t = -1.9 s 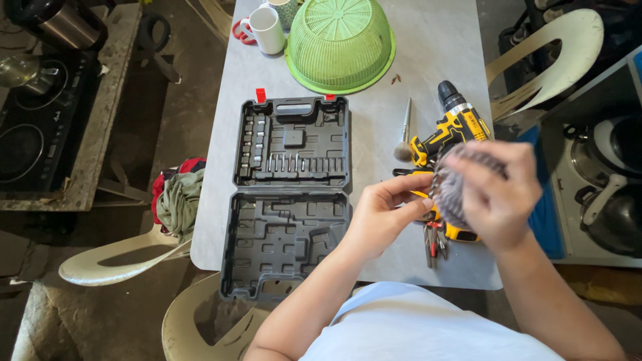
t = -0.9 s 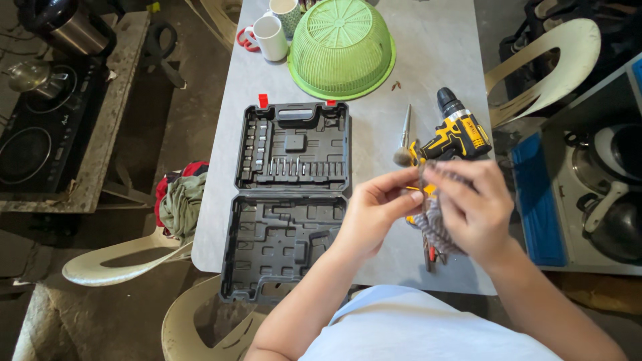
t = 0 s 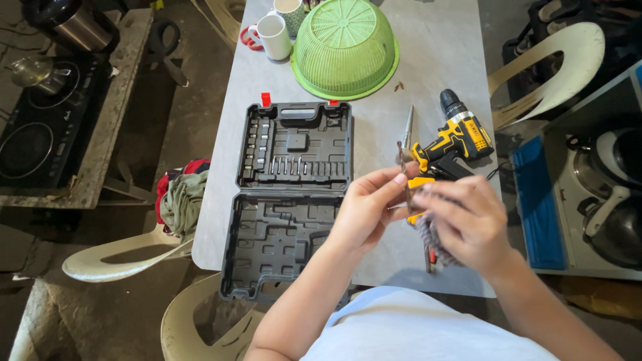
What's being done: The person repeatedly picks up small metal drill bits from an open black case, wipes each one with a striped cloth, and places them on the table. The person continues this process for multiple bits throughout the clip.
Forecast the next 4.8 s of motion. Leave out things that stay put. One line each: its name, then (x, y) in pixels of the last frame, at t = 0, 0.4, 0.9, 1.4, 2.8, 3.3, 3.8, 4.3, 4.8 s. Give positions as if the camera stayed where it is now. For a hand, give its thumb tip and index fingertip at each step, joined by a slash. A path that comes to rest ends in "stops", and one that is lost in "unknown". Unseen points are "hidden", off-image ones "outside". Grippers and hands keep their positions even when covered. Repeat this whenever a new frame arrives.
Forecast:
striped cloth: (435, 239) (438, 233) (421, 233) (440, 214) (448, 205) (443, 208) (451, 207) (442, 213) (441, 241)
metal twist drill bit: (404, 175) (400, 173) (395, 164) (413, 191) (417, 193) (417, 196) (426, 189) (423, 190) (417, 165)
left hand: (399, 177)/(415, 169) (394, 173)/(411, 169) (391, 171)/(409, 166) (409, 189)/(421, 177) (412, 194)/(419, 183) (414, 195)/(421, 185) (420, 198)/(427, 188) (421, 193)/(429, 184) (414, 177)/(416, 162)
right hand: (433, 209)/(418, 195) (431, 202)/(418, 191) (421, 208)/(409, 194) (435, 189)/(423, 183) (454, 171)/(439, 165) (444, 182)/(428, 177) (452, 176)/(437, 164) (441, 188)/(424, 183) (425, 188)/(416, 172)

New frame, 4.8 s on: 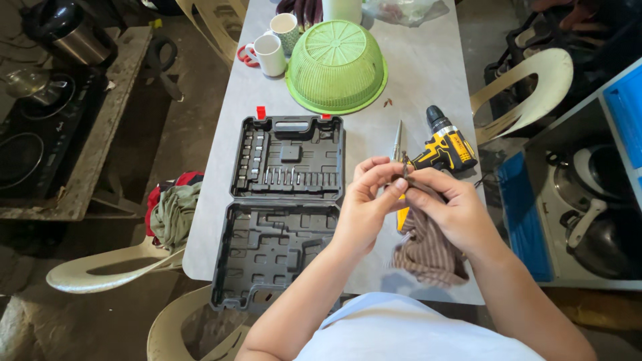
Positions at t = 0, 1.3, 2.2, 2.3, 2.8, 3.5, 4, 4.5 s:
striped cloth: (428, 246) (432, 243) (419, 220) (430, 212) (426, 211) (439, 205) (443, 229) (437, 231)
metal twist drill bit: (404, 172) (389, 164) (396, 165) (403, 177) (412, 167) (416, 177) stops
left hand: (402, 184)/(404, 170) (387, 174)/(394, 175) (400, 192)/(401, 171) (402, 194)/(402, 174) (410, 202)/(412, 180) (415, 206)/(412, 182) stops
right hand: (412, 194)/(404, 180) (429, 202)/(415, 196) (419, 191)/(409, 183) (431, 180)/(417, 169) (426, 190)/(415, 181) (442, 177)/(428, 168) (433, 188)/(422, 178) (433, 190)/(423, 179)

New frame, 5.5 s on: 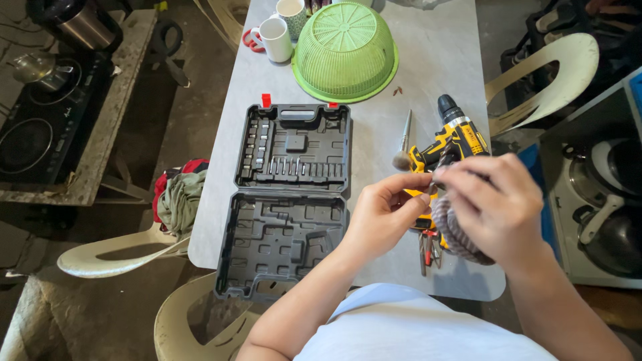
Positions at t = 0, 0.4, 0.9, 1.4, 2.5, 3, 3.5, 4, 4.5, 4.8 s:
striped cloth: (456, 227) (457, 221) (459, 210) (461, 209) (433, 225) (437, 229) (433, 242) (437, 231) (439, 244) (435, 234)
metal twist drill bit: (439, 170) (438, 179) (437, 183) (435, 184) (421, 162) (404, 171) (399, 168) (403, 164) (405, 161) (407, 166)
left hand: (428, 200)/(432, 179) (426, 200)/(435, 182) (423, 201)/(434, 185) (420, 203)/(431, 187) (417, 199)/(422, 175) (403, 184)/(410, 185) (399, 182)/(410, 175) (403, 182)/(415, 178) (405, 177)/(418, 172) (404, 174)/(414, 165)
right hand: (454, 183)/(445, 172) (455, 177)/(447, 166) (462, 167)/(451, 160) (463, 159)/(451, 156) (435, 196)/(417, 184) (426, 212)/(410, 200) (427, 223)/(404, 211) (431, 212)/(409, 201) (427, 220)/(411, 208) (430, 212)/(409, 201)

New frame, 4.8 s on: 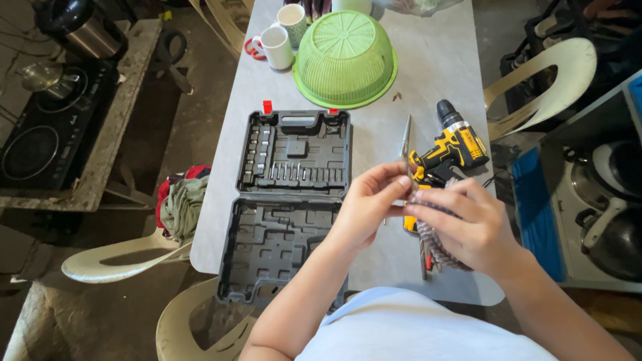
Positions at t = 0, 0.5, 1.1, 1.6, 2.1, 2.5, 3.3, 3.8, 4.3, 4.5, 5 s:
striped cloth: (437, 239) (439, 244) (473, 252) (473, 258) (432, 242) (384, 238) (384, 252) (384, 255) (391, 260) (392, 260) (398, 263)
metal twist drill bit: (408, 172) (406, 171) (373, 200) (372, 201) (364, 202) stops
left hand: (406, 180)/(416, 170) (402, 180)/(409, 176) (375, 204)/(373, 204) (368, 201)/(366, 202) (296, 172)/(291, 171) (304, 186)/(305, 170) (306, 190)/(306, 174) (300, 186)/(301, 163) (295, 189)/(300, 166) stops
right hand: (432, 217)/(411, 206) (433, 215)/(416, 197) (470, 215)/(459, 202) (470, 221)/(459, 208) (427, 207)/(416, 196) (378, 209)/(368, 197) (378, 221)/(369, 209) (380, 222)/(371, 210) (385, 225)/(377, 214) (388, 225)/(379, 213) (395, 227)/(386, 215)

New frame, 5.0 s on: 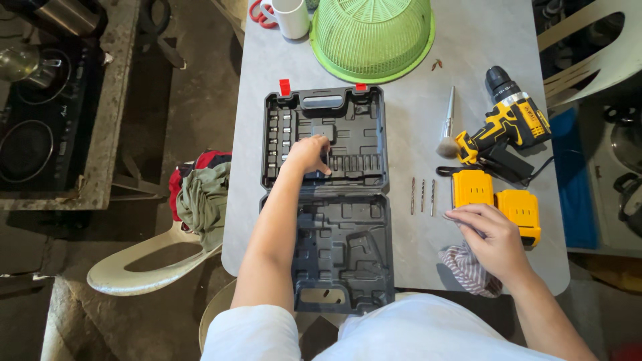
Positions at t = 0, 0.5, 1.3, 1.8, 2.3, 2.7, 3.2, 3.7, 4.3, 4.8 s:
striped cloth: (469, 269) (459, 268) (462, 286) (514, 241) (528, 258) (529, 262) (523, 246) (516, 244) (543, 242) (534, 251)
short metal driver bit: hidden (324, 156) (450, 202) (463, 189) (471, 186) (477, 182) (488, 187) (495, 191) (506, 192) (504, 205)
left hand: (326, 174)/(326, 150) (342, 157)/(337, 149) (448, 216)/(451, 200) (454, 196)/(461, 178) (466, 204)/(467, 172) (474, 207)/(472, 171) (476, 209)/(463, 157) (484, 212)/(467, 165) (486, 214)/(473, 170) (492, 218)/(484, 171)
right hand: (461, 227)/(452, 215) (455, 225)/(447, 208) (460, 203)/(443, 212) (535, 198)/(536, 178) (521, 192)/(518, 190) (522, 198)/(512, 197) (519, 188)/(509, 179) (523, 196)/(515, 189) (558, 183)/(544, 179) (534, 209)/(524, 206)

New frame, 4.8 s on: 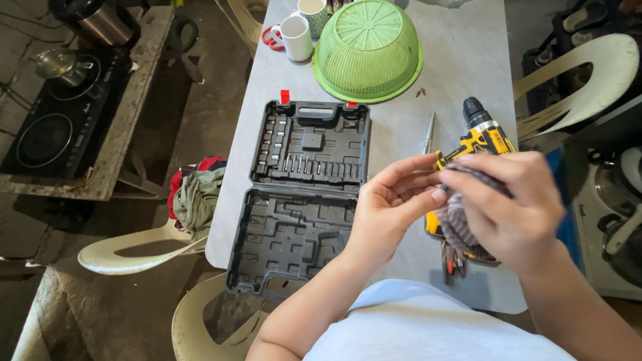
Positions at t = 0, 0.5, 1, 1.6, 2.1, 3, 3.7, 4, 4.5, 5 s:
striped cloth: (463, 219) (448, 235) (452, 236) (457, 231) (461, 225) (461, 231) (461, 233) (467, 226) (459, 234) (466, 233)
short metal driver bit: (444, 183) (450, 170) (435, 173) (439, 177) (442, 173) (450, 185) (446, 184) (448, 191) (440, 176) (450, 175)
left hand: (437, 197)/(434, 159) (437, 204)/(434, 163) (422, 175)/(439, 166) (425, 176)/(443, 167) (438, 202)/(442, 163) (449, 212)/(447, 171) (449, 213)/(444, 170) (451, 211)/(446, 171) (441, 204)/(435, 167) (452, 196)/(451, 155)
right hand: (467, 185)/(453, 176) (459, 190)/(447, 180) (447, 200)/(437, 194) (458, 188)/(442, 181) (462, 183)/(447, 173) (460, 194)/(452, 180) (455, 196)/(448, 181) (462, 191)/(448, 170) (456, 200)/(438, 185) (464, 176)/(463, 159)

